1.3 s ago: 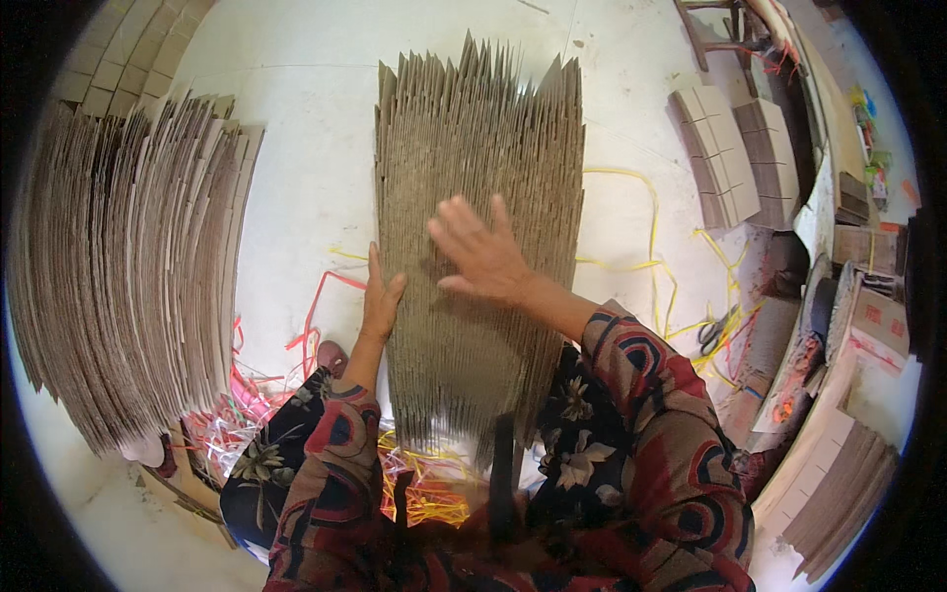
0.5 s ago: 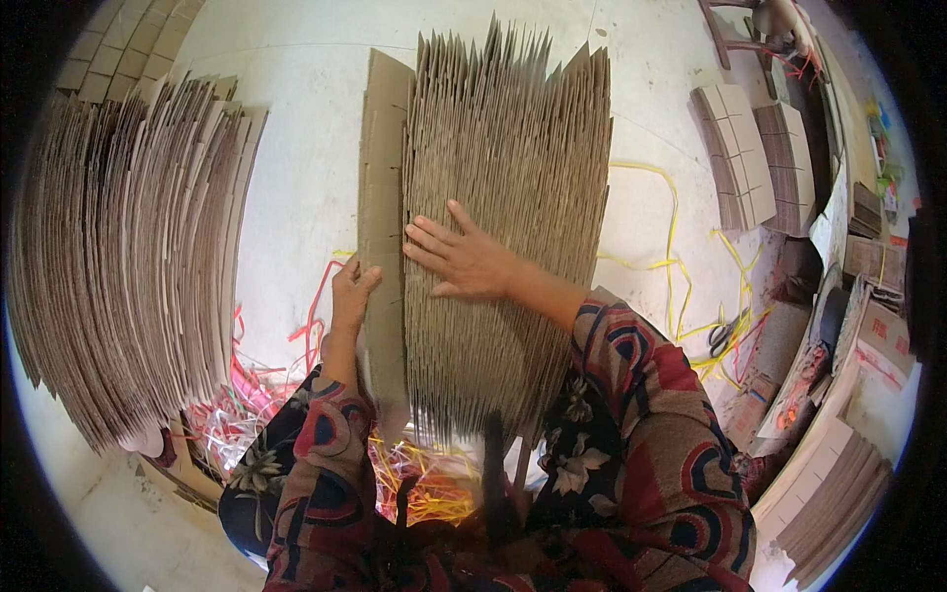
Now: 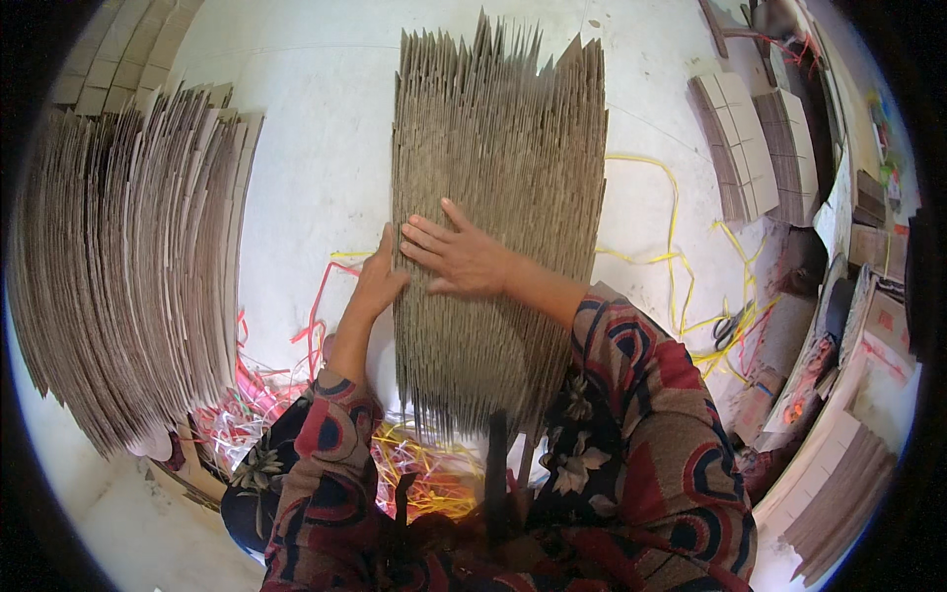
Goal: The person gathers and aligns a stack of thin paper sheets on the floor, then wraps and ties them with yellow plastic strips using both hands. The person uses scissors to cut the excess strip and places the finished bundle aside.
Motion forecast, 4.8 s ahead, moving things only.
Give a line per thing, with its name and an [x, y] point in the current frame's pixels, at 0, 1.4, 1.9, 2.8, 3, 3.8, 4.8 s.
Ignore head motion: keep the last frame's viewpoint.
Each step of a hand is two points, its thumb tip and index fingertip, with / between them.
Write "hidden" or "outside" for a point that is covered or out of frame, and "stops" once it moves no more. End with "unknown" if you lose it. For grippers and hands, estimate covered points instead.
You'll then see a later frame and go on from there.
left hand: [411, 274]/[384, 225] [414, 265]/[358, 208] [443, 225]/[384, 168] [440, 224]/[379, 166] [425, 221]/[368, 162] [439, 240]/[382, 163] [445, 244]/[393, 185]
right hand: [428, 287]/[403, 244] [455, 270]/[450, 226] [457, 265]/[449, 225] [471, 251]/[458, 227] stops

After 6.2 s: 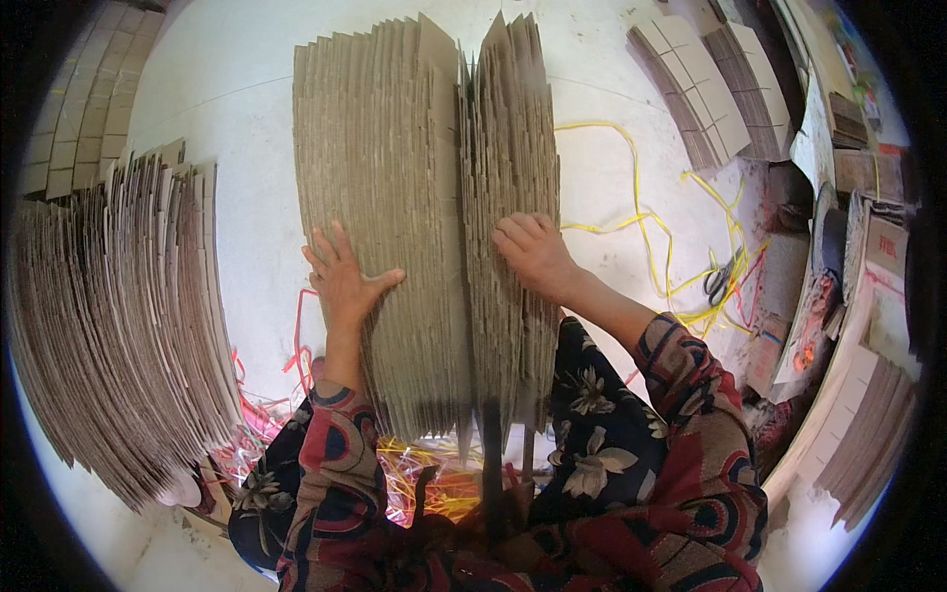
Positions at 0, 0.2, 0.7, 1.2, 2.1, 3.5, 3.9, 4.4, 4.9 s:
right hand: [512, 255]/[492, 230] [511, 253]/[492, 222] [492, 262]/[501, 202] [482, 284]/[452, 250] [493, 287]/[460, 274] [467, 276]/[466, 271] [476, 284]/[473, 280] [471, 288]/[462, 284] [472, 215]/[461, 215]

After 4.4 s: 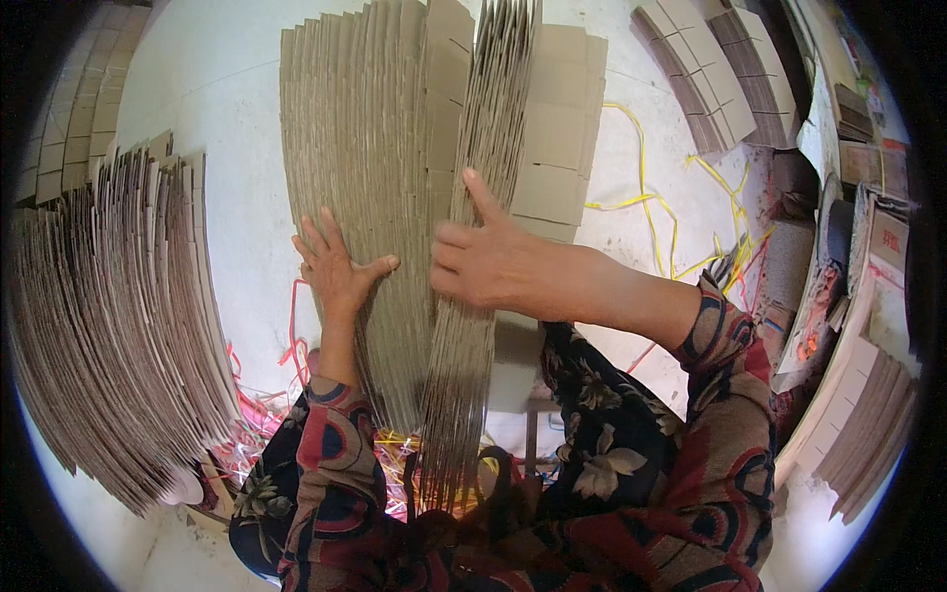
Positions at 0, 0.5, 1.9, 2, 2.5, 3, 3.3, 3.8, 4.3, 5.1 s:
right hand: [476, 276]/[466, 272] [475, 198]/[464, 199] [561, 202]/[603, 183] [553, 211]/[584, 188] [525, 200]/[552, 146] [507, 193]/[529, 155] [516, 201]/[528, 160] [452, 247]/[445, 179] [516, 186]/[560, 131] [510, 204]/[506, 182]

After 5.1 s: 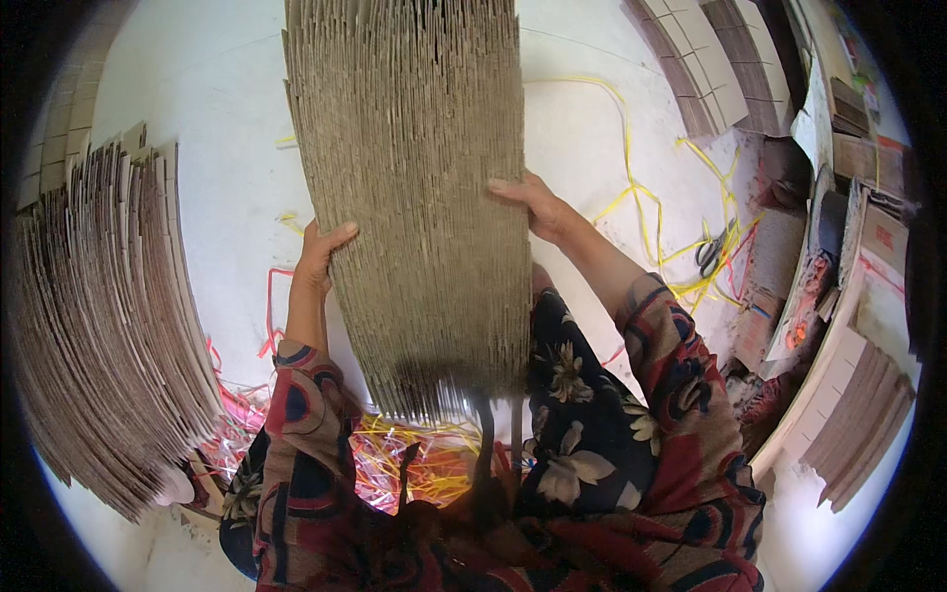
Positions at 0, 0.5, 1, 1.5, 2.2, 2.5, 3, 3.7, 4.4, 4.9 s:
stack of brown cardboard sheets: [420, 185] [341, 206] [182, 138] [214, 77] [284, 77] [298, 55] [335, 75] [329, 85] [364, 203] [424, 182]
left hand: [353, 226]/[349, 209] [286, 309]/[259, 271] [73, 213]/[45, 170] unknown
right hand: [489, 185]/[484, 162] [436, 252]/[451, 153] unknown

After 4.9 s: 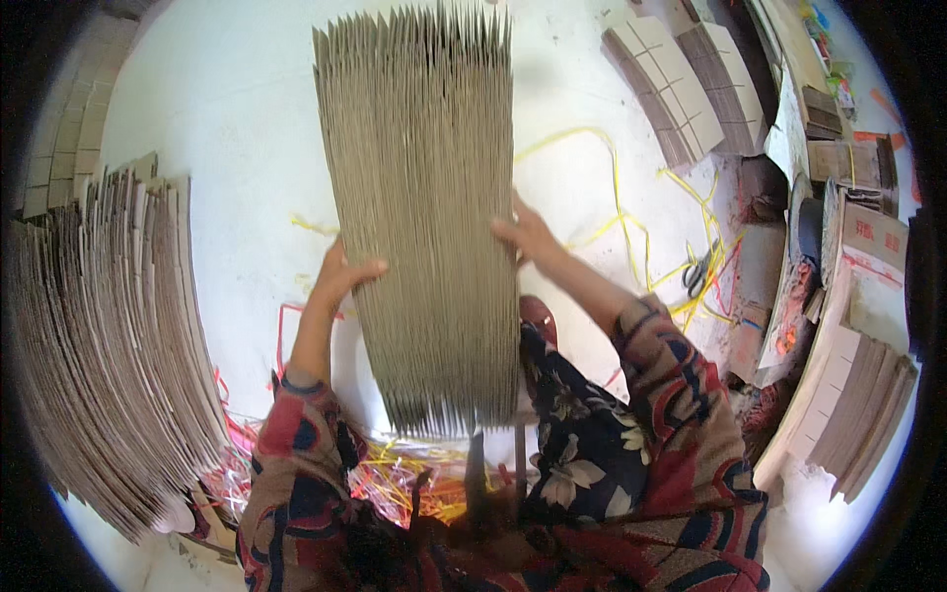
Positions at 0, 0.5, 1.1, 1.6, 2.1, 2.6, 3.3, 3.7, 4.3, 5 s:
stack of brown cardboard sheets: [429, 222] [433, 240] stops
left hand: [386, 266]/[365, 231] [389, 289]/[369, 255] [403, 306]/[321, 259] stops
right hand: [490, 223]/[508, 188] [500, 254]/[513, 216] [420, 293]/[409, 234] [509, 254]/[496, 224] [474, 226]/[476, 177] [482, 226]/[493, 168] [482, 245]/[487, 191] [459, 251]/[446, 202] [470, 260]/[463, 237] [464, 247]/[452, 232]

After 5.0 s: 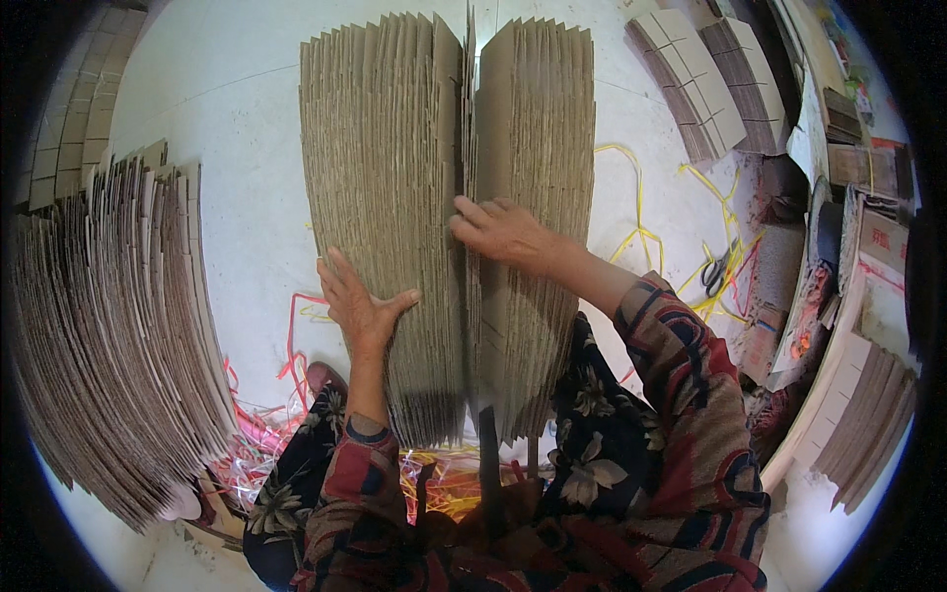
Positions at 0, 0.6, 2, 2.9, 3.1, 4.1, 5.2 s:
stack of brown cardboard sheets: [450, 232] [452, 230] [448, 228] [454, 232] [459, 229] [468, 230] [465, 216]
left hand: [418, 297]/[330, 249] [419, 296]/[332, 250] [435, 298]/[349, 248] [411, 283]/[378, 242] [418, 286]/[382, 246] [426, 284]/[388, 239] [418, 290]/[382, 247]
right hand: [485, 239]/[473, 224] [488, 235]/[485, 229] [522, 237]/[561, 188] [443, 276]/[430, 203] [437, 249]/[421, 178] [451, 329]/[427, 268] [575, 77]/[595, 64]

